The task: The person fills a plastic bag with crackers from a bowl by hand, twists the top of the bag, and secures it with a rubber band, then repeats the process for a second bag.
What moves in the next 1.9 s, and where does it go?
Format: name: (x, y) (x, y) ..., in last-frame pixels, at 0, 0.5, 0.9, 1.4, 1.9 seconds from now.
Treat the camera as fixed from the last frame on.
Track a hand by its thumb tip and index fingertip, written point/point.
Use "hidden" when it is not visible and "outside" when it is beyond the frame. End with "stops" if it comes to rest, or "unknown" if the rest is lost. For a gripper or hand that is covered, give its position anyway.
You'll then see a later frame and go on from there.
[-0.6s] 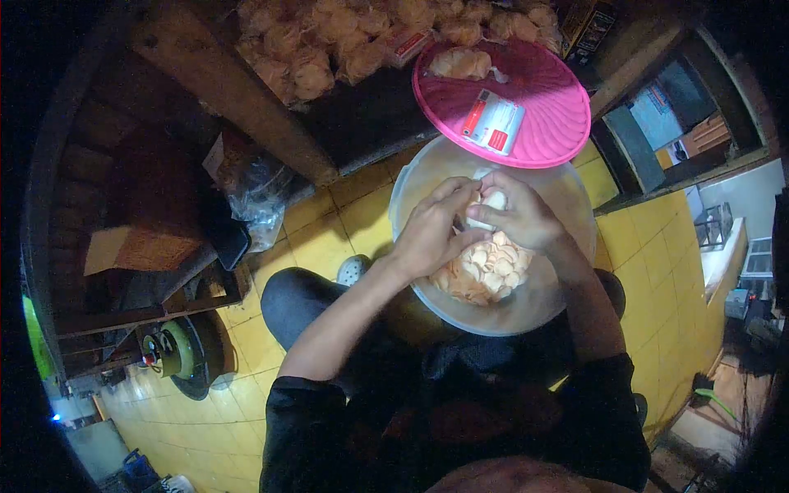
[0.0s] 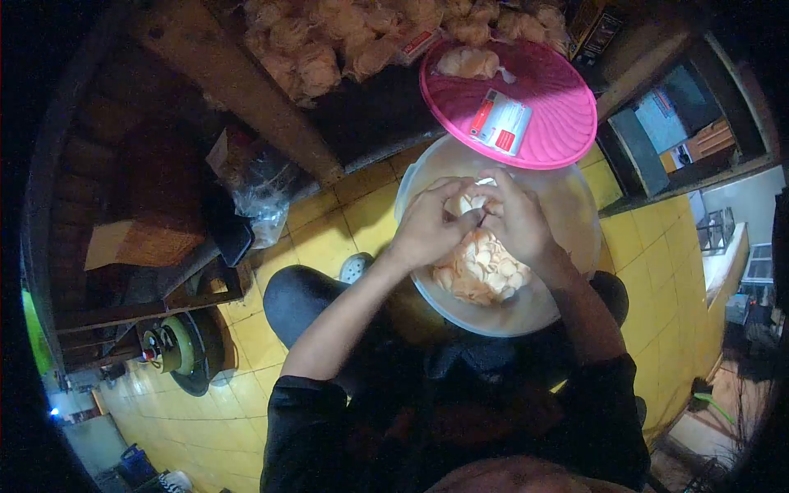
clear plastic bag: (472, 224) (465, 237) (442, 223) (440, 209) (475, 230)
left hand: (478, 214)/(473, 182) (462, 203)/(475, 189) (427, 180)/(441, 175) (422, 177)/(435, 173) (464, 201)/(479, 184)
right hand: (484, 212)/(481, 173) (479, 208)/(482, 169) (464, 250)/(464, 238) (468, 263)/(464, 258) (483, 203)/(480, 176)

